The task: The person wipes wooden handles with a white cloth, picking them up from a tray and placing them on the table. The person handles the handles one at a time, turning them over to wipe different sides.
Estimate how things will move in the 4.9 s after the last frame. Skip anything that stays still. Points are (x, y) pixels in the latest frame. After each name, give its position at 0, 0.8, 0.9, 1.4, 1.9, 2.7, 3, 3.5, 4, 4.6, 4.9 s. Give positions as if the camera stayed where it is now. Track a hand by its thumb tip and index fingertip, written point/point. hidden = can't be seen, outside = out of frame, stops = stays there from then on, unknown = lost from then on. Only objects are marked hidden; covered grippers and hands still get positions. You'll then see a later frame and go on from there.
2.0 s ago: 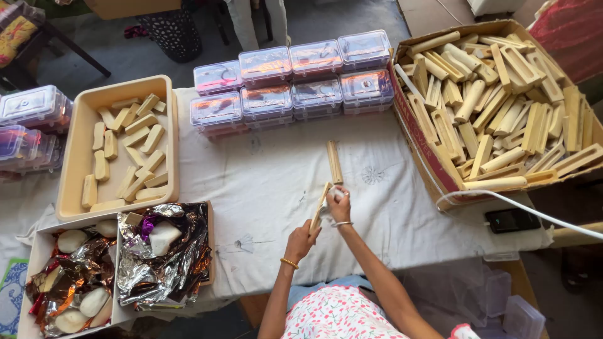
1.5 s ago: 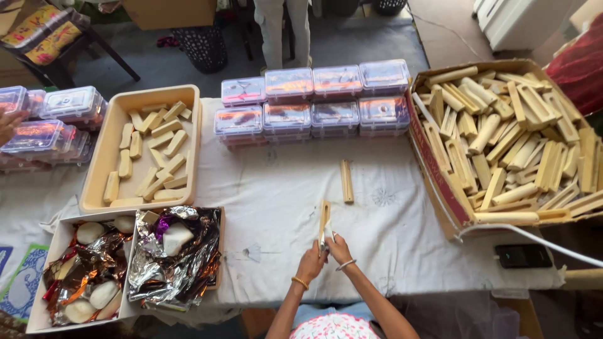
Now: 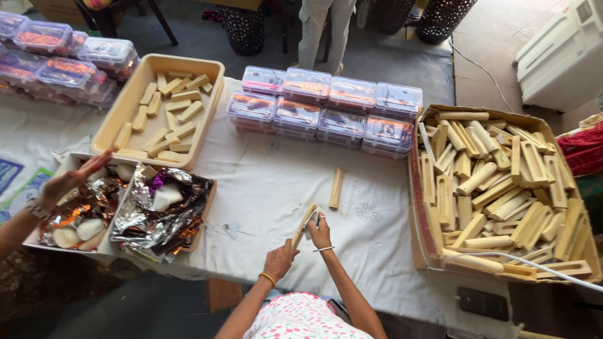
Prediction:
slotted wooden handle: (303, 227) (301, 221) (303, 214) (310, 213) (311, 213) (309, 204) (313, 222) (316, 222) (296, 193) (306, 205) (312, 210)
small white cloth: (313, 220) (313, 215) (316, 208) (323, 209) (319, 211) (311, 217) (328, 213) (333, 212) (302, 209) (306, 221) (315, 219)
left hand: (298, 250)/(292, 244) (293, 243)/(287, 238) (295, 235)/(290, 228) (296, 227)/(297, 224) (300, 227)/(298, 226) (310, 230)/(303, 230) (306, 239)/(300, 239) (305, 239)/(302, 239) (294, 213)/(297, 216) (300, 228)/(300, 226) (299, 227)/(302, 223)
right hand: (309, 219)/(312, 213) (312, 211)/(319, 201) (312, 205)/(316, 202) (317, 210)/(329, 201) (318, 208)/(321, 206) (308, 218)/(310, 214) (324, 210)/(329, 206) (328, 209)/(335, 204) (313, 205)/(304, 203) (305, 215)/(305, 217) (312, 216)/(313, 216)

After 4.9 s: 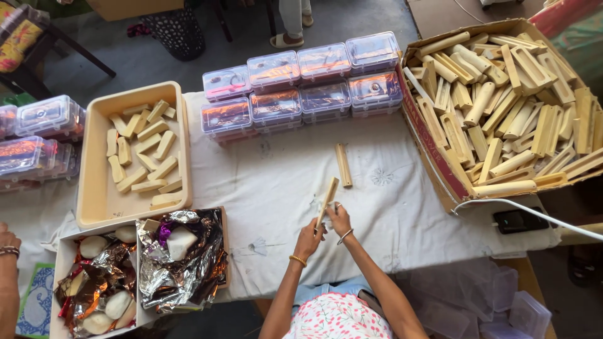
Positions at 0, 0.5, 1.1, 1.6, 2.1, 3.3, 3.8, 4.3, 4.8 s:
slotted wooden handle: (326, 202) (323, 211) (320, 214) (334, 215) (325, 214) (325, 211) (329, 215) (324, 210) (332, 208)
small white cloth: (331, 208) (329, 202) (325, 231) (338, 200) (331, 217) (333, 218) (334, 214) (330, 221) (336, 218)
left hand: (321, 225)/(322, 219) (323, 231)/(322, 225) (323, 235)/(323, 233) (339, 240)/(330, 227) (331, 238)/(322, 224) (335, 233)/(324, 219) (333, 236)/(320, 221) (327, 239)/(316, 220) (330, 236)/(325, 235)
right hand: (327, 206)/(327, 206) (325, 203)/(322, 199) (330, 224)/(327, 209) (337, 192)/(335, 182) (327, 212)/(329, 204) (327, 216)/(331, 204) (334, 207)/(339, 201) (327, 215)/(332, 203) (332, 216)/(339, 206)

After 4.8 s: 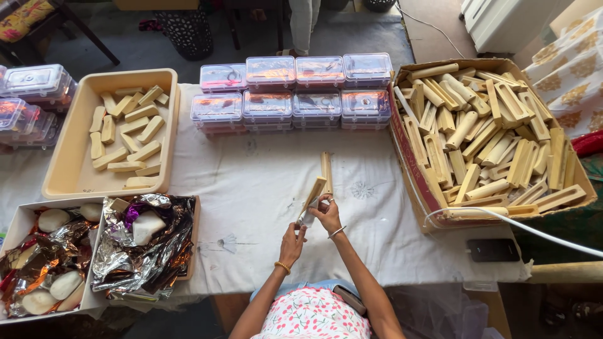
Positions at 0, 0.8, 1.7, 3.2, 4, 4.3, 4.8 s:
slotted wooden handle: (311, 200) (297, 210) (297, 210) (303, 210) stops
small white cloth: (314, 210) (296, 224) (299, 206) (285, 220) (287, 215) (311, 204) (311, 202)
left hand: (306, 225)/(302, 226) (298, 231)/(299, 225) (298, 230)/(300, 230) (291, 225)/(293, 226) (284, 223)/(282, 215) stops
right hand: (311, 208)/(319, 199) (297, 212)/(300, 211) (303, 191)/(306, 194) (293, 220)/(281, 212) (294, 217)/(286, 209) (314, 209)/(307, 200) (312, 207)/(307, 197)

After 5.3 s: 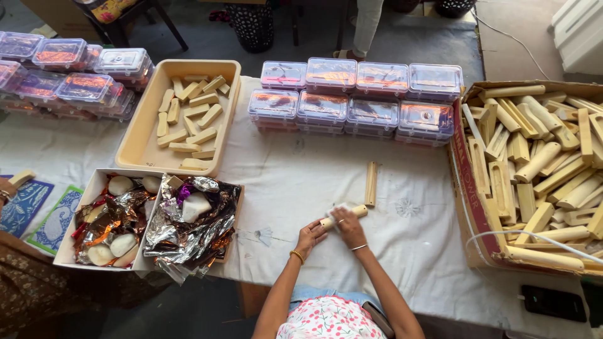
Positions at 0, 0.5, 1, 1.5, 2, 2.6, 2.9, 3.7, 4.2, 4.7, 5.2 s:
slotted wooden handle: (343, 218) (337, 215) (336, 213) (341, 217) (345, 221) (344, 221) (347, 223) (348, 222) (350, 228) (349, 224) (338, 198)
small white cloth: (337, 212) (319, 216) (346, 218) (350, 222) (328, 219) (364, 221) (328, 221) (331, 220) (362, 214) (363, 213) (349, 211)
left hand: (322, 225)/(324, 218) (313, 223)/(313, 212) (317, 210)/(316, 202) (322, 217)/(324, 211) (321, 218)/(323, 213) (324, 218)/(325, 213) (324, 219)/(324, 215) (332, 230)/(327, 214) (344, 241)/(341, 225) (343, 236)/(338, 220) (339, 215)/(330, 200)
right hand: (339, 223)/(329, 211) (325, 220)/(321, 208) (347, 218)/(346, 211) (352, 223)/(350, 214) (332, 224)/(328, 211) (367, 216)/(363, 211) (333, 219)/(330, 210) (338, 225)/(329, 210) (366, 219)/(365, 207) (362, 203)/(364, 208) (366, 201)/(355, 205)

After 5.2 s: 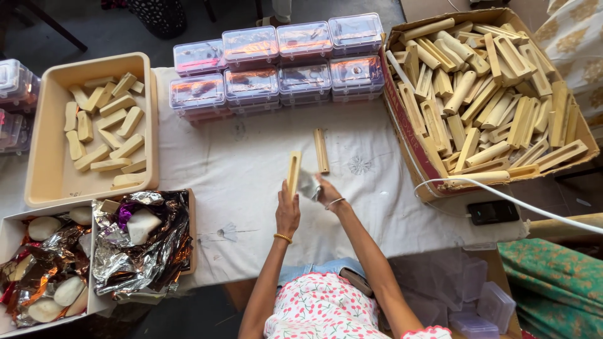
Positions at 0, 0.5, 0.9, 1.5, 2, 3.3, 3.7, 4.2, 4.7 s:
slotted wooden handle: (293, 176) (325, 193) (325, 201) (322, 188) (317, 190) (320, 190) (325, 185) (316, 190) (317, 190)
small white cloth: (308, 185) (332, 178) (340, 184) (318, 194) (319, 184) (326, 195) (328, 189) (315, 198) (317, 198)
left hand: (298, 193)/(285, 180) (321, 211)/(315, 194) (314, 204)/(324, 219) (308, 196)/(317, 212) (311, 207)/(310, 209) (318, 218)/(319, 198) (323, 212)/(323, 195) (318, 207)/(314, 195) (321, 211)/(317, 198)
right hand: (322, 171)/(312, 177) (336, 167)/(331, 172) (350, 162)/(341, 167) (314, 173)/(319, 184) (309, 175)/(314, 178) (342, 174)/(324, 172) (341, 164)/(327, 168) (324, 176)/(308, 182) (332, 175)/(312, 179)

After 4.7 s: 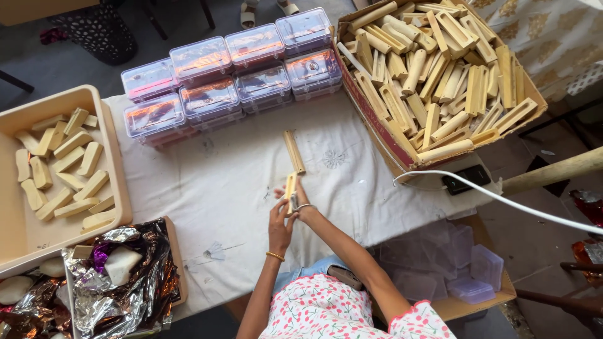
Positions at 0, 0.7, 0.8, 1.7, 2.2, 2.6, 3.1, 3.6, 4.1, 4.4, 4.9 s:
slotted wooden handle: (290, 194) (297, 201) (293, 197) (291, 202) (282, 192) (276, 206) (276, 211) (284, 206) stops
small white cloth: (294, 201) (300, 198) (294, 200) (302, 195) (290, 206) (285, 184) (285, 204) (272, 210) (278, 207) (292, 196) (288, 201)
left hand: (298, 215)/(291, 202) (302, 226)/(298, 212) (300, 224)/(295, 211) (279, 216)/(286, 213) (276, 215)/(281, 209) (273, 223)/(269, 212) (272, 222)/(267, 214) (273, 222)/(264, 211) stops
right hand: (304, 175)/(285, 183) (297, 176)/(295, 181) (290, 180)/(287, 183) (306, 171)/(301, 177) (280, 182)/(282, 187) (281, 189)/(281, 179) (290, 203)/(285, 198) (281, 220)/(274, 213) (277, 223)/(274, 211) (288, 210)/(287, 196) (284, 215)/(284, 201)

